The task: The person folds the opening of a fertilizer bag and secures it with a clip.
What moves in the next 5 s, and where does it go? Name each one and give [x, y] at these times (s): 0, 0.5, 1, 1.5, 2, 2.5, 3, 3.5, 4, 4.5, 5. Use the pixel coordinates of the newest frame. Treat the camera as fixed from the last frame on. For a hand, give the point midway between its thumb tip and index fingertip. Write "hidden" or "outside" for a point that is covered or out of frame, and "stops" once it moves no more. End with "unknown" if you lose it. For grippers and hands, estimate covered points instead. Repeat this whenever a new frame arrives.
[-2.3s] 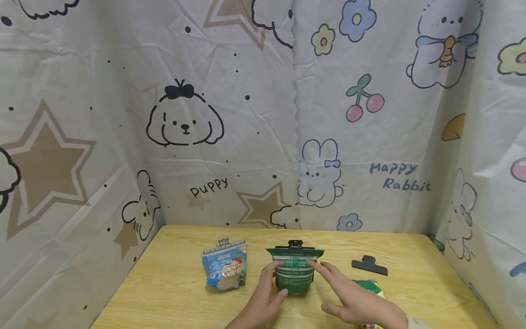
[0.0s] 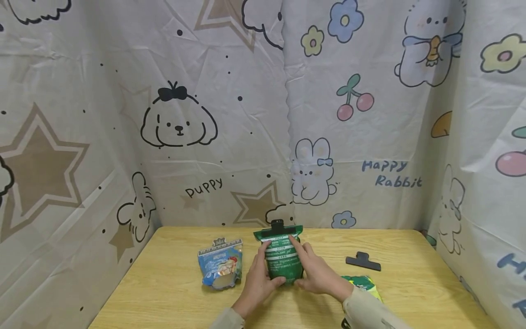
left hand: [272, 254] [271, 252] [270, 249] [268, 248] [265, 249] [265, 250] [264, 251] [264, 250] [266, 249] [265, 250] [276, 233]
right hand: [286, 255] [281, 252] [279, 250] [276, 249] [275, 249] [274, 249] [273, 249] [274, 249] [275, 249] [274, 248] [290, 212]

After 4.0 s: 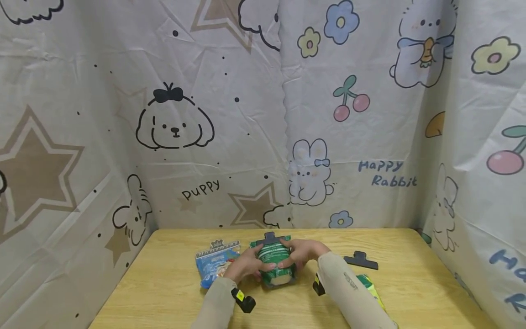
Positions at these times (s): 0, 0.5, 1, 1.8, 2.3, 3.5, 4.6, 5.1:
yellow fertilizer bag: [370, 291] [370, 291] [370, 291] [370, 291] [364, 309] [365, 303] [359, 289] [350, 280]
left hand: [264, 250] [263, 251] [274, 234] [330, 268] [335, 280] [331, 277] [329, 261] [323, 253]
right hand: [273, 250] [273, 249] [289, 213] [345, 250] [355, 276] [357, 278] [353, 262] [349, 256]

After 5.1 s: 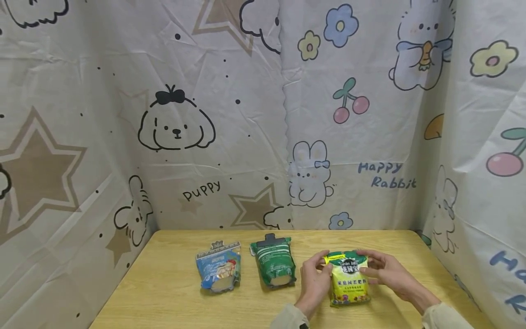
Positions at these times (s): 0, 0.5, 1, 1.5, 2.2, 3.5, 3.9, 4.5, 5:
left hand: [323, 254] [320, 256] [325, 261] [325, 262] [335, 263] [331, 268] [332, 268] [329, 269] [322, 268]
right hand: [349, 257] [344, 256] [343, 260] [341, 263] [335, 263] [337, 270] [338, 270] [341, 270] [345, 267]

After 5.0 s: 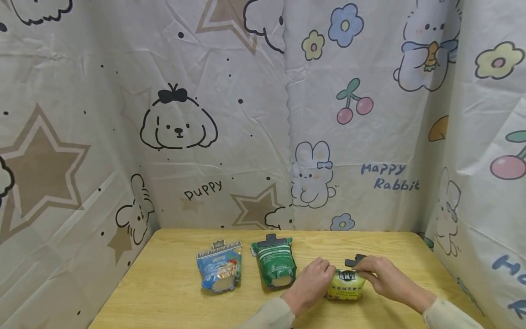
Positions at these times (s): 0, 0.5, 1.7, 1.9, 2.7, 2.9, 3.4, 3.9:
black bag clip: [356, 261] [356, 261] [356, 261] [356, 261] [358, 263] [362, 262] [357, 247] [348, 265]
left hand: [323, 269] [321, 269] [333, 269] [337, 267] [332, 269] stops
right hand: [347, 269] [350, 268] [358, 272] [362, 265] [351, 255] [353, 255] [347, 243] [343, 261]

